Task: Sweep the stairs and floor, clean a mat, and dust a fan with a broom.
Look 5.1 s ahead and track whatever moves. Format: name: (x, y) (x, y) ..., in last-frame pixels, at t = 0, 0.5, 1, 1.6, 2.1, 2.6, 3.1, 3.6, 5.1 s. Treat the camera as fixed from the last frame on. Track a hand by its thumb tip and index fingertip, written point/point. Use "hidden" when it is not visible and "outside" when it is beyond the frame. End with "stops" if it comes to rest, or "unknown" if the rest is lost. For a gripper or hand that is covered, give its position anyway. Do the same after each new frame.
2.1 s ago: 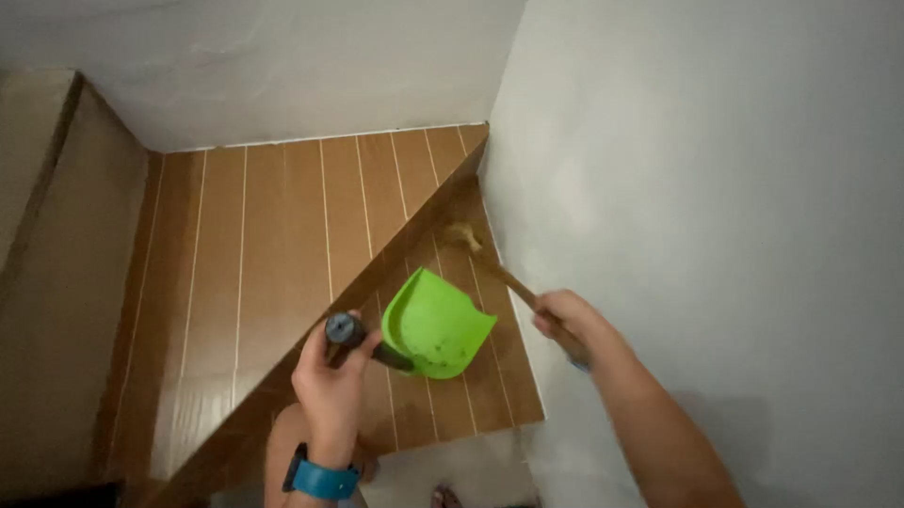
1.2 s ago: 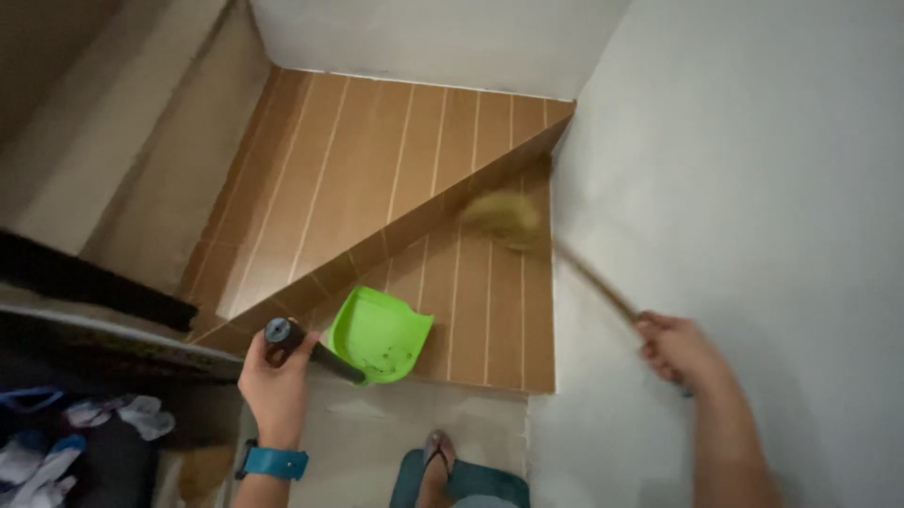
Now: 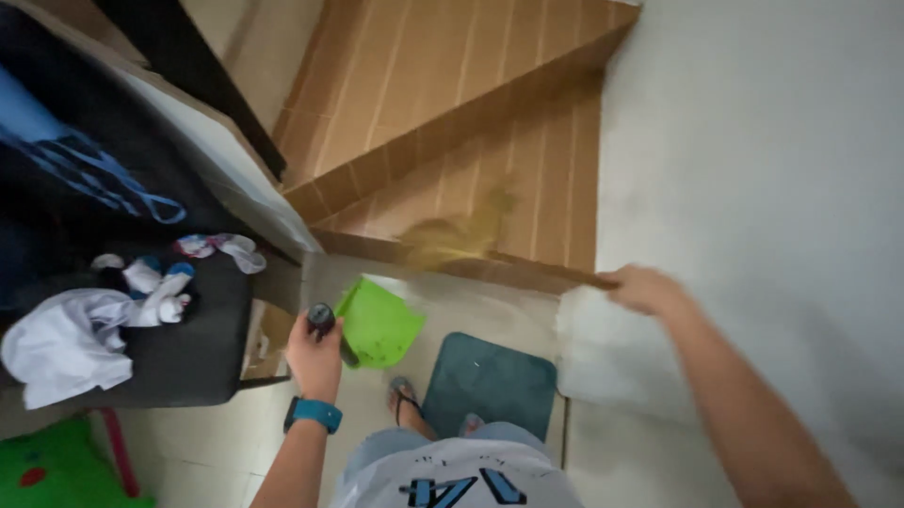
straw broom with wooden handle: (516, 262) (567, 317) (557, 348) (399, 369) (254, 435) outside outside outside outside
green long-handled dustpan: (376, 323) (411, 318) (400, 350) (361, 401) stops
left hand: (337, 320)/(320, 309) (385, 325)/(367, 316) (378, 369)/(358, 363) (318, 433)/(308, 423) (269, 471)/(255, 463) outside outside outside outside
right hand: (613, 296)/(598, 277) (617, 362)/(611, 366) (598, 392)/(587, 389) (424, 400)/(415, 387) (260, 418)/(252, 410) outside outside outside unknown

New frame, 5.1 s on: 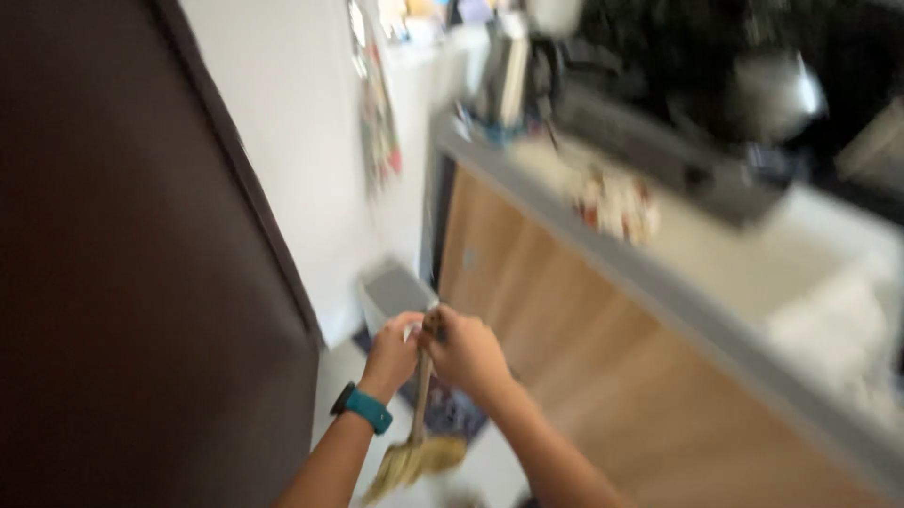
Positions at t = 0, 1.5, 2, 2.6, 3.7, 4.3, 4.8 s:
straw broom with wooden handle: (422, 395) (351, 196) (472, 362) outside outside outside outside
left hand: (418, 326)/(422, 319) (329, 133)/(322, 112) (435, 313)/(411, 282) outside outside outside outside
right hand: (416, 335)/(431, 326) (317, 96)/(330, 98) (400, 258)/(408, 293) outside outside outside outside

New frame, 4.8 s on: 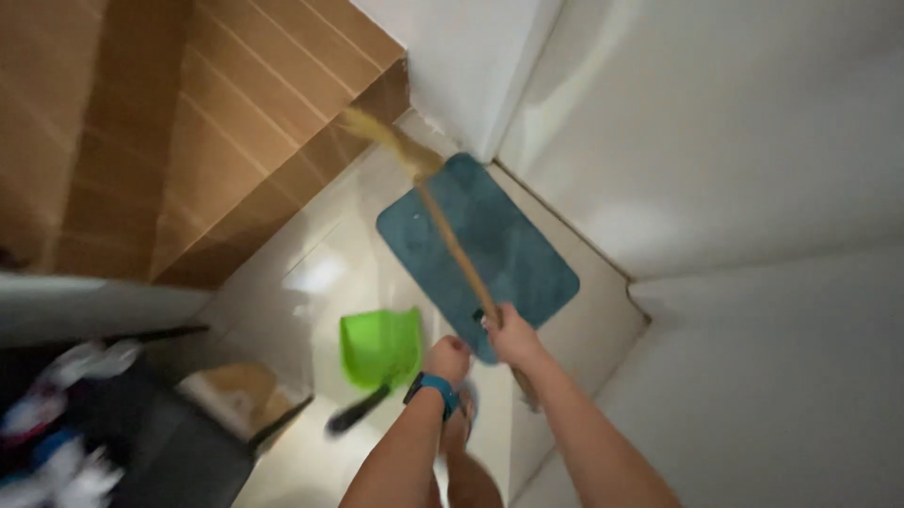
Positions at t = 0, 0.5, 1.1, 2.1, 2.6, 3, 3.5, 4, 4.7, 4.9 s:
straw broom with wooden handle: (449, 240) (442, 241) (552, 149) (469, 195) (496, 227) (666, 289) (684, 274) (503, 319) (421, 205) (396, 192)
green long-handled dustpan: (380, 349) (380, 349) (380, 349) (380, 349) (380, 349) (380, 349) (380, 349) (390, 345) (377, 344) (356, 348)
teal floor mat: (477, 254) (470, 252) (479, 246) (384, 299) (395, 286) (459, 208) (517, 247) stops
left hand: (465, 346)/(460, 345) (457, 315)/(433, 328) (469, 248)/(463, 246) (422, 306)/(398, 310) (412, 286)/(394, 286) (480, 227)/(466, 226) (500, 314)/(496, 318) (392, 385)/(374, 380) (327, 444)/(314, 424) (312, 465)/(291, 446)
right hand: (486, 319)/(496, 307) (501, 322)/(507, 329) (605, 283)/(604, 289) (483, 224)/(480, 228) (546, 266)/(543, 267) (747, 365)/(743, 348) (762, 384)/(761, 358) (552, 363)/(550, 371) (487, 256)/(484, 252) (414, 246)/(417, 243)

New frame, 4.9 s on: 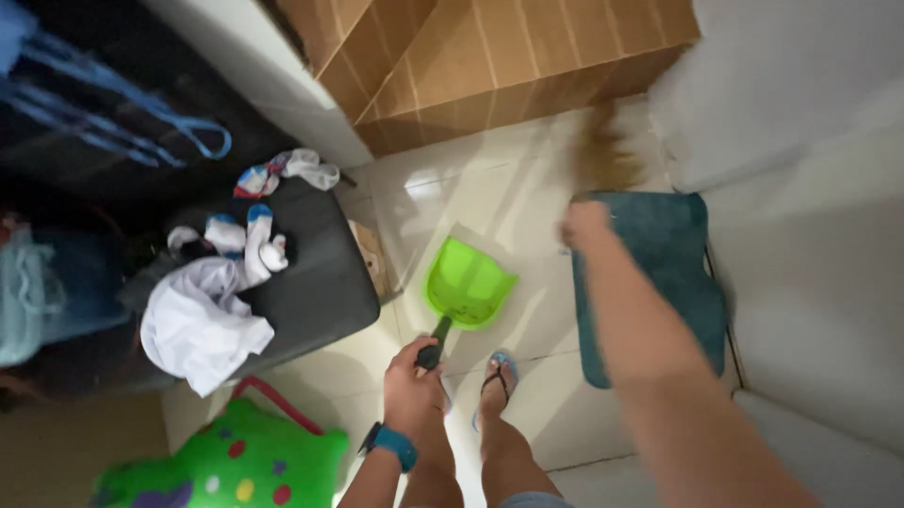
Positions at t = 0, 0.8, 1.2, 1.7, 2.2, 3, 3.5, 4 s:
straw broom with wooden handle: (593, 183) (528, 165) (580, 372) (519, 442) outside outside (531, 497) (332, 451)
green long-handled dustpan: (468, 284) (428, 341) (403, 366) (406, 398) (440, 445) (334, 477) (292, 460) (280, 474)
left hand: (438, 365)/(431, 342) (388, 427)/(377, 405) (357, 440)/(352, 418) (357, 471)/(359, 448) outside/(361, 494) outside outside outside
right hand: (575, 237)/(579, 236) (572, 190)/(569, 185) (648, 411)/(647, 398) (548, 505)/(548, 502) outside outside outside outside/(381, 493)

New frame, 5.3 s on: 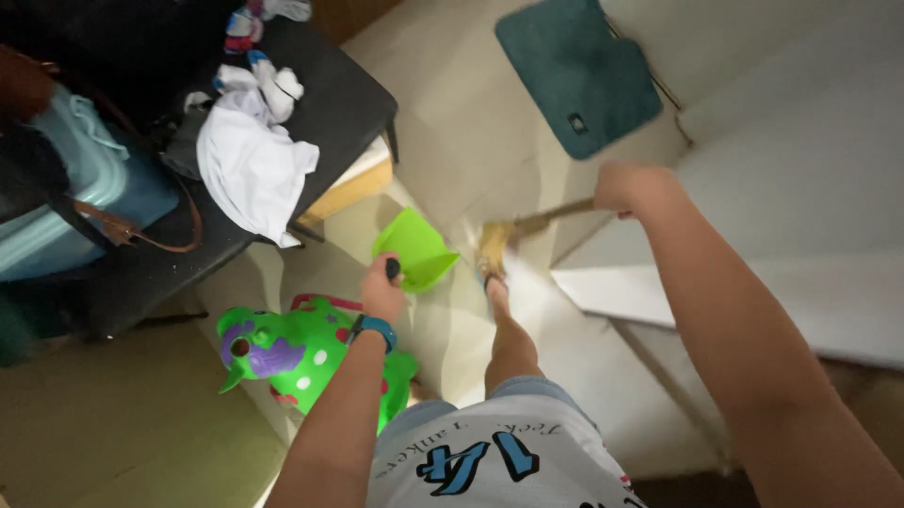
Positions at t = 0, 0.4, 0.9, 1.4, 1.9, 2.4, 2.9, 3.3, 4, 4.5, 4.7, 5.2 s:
straw broom with wooden handle: (551, 216) (531, 42) outside (384, 84) (382, 83) (391, 58) (439, 66) outside (461, 49) (509, 80) (462, 163) (430, 190)
green long-handled dustpan: (414, 250) (450, 194) (491, 132) (504, 144) (504, 144) (504, 144) (504, 144) (504, 144) (495, 155) (453, 210) (434, 268) (448, 322)
left hand: (397, 277)/(394, 258) (473, 197)/(469, 181) (510, 108)/(494, 103) (405, 211)/(399, 214) (395, 206)/(390, 212) (402, 202)/(399, 212) (440, 197)/(438, 202) (494, 134)/(477, 132) (534, 156)/(534, 135) (498, 238)/(486, 219) (486, 296)/(471, 277) (505, 356)/(489, 344)
right hand: (608, 208)/(618, 214) (595, 58)/(591, 59) (513, 25)/(511, 19) (434, 92)/(437, 96) (401, 84)/(394, 84) (416, 50)/(404, 50) (455, 48)/(457, 51) outside (508, 42)/(512, 44) (533, 97)/(543, 101) (489, 140)/(494, 148) (474, 142)/(473, 148)

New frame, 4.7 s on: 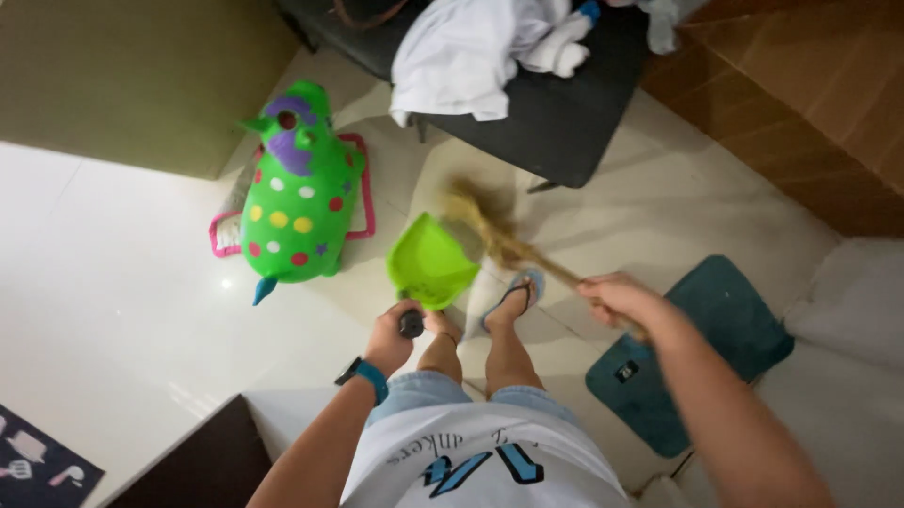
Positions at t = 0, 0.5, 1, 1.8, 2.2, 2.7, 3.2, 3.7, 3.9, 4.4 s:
straw broom with wooden handle: (548, 265) (504, 240) (421, 268) (369, 166) (411, 180) (369, 183) (231, 250) (349, 213) (413, 210) (268, 216)
green long-handled dustpan: (431, 262) (379, 293) (344, 328) (328, 321) stops
green spotted inflatable animal toy: (297, 195) (297, 195) (297, 195) (297, 195) (297, 195) (272, 215) (199, 319) (230, 342) (222, 347) (229, 330)
left hand: (406, 336)/(421, 314) (350, 372)/(357, 352) (336, 401)/(327, 388) (301, 310)/(289, 310) (327, 187)/(333, 202) (293, 208)/(299, 218) (211, 339)/(216, 350) (275, 338)/(278, 351) (255, 357)/(257, 363) (279, 311)/(281, 321)
right hand: (581, 289)/(574, 297) (571, 277)/(565, 277) (472, 277)/(467, 280) (303, 132)/(328, 129) (341, 164)/(359, 165) (318, 155)/(308, 120) (235, 256)/(212, 242) (309, 196)/(311, 204) (385, 183)/(380, 183) (247, 241)/(258, 214)

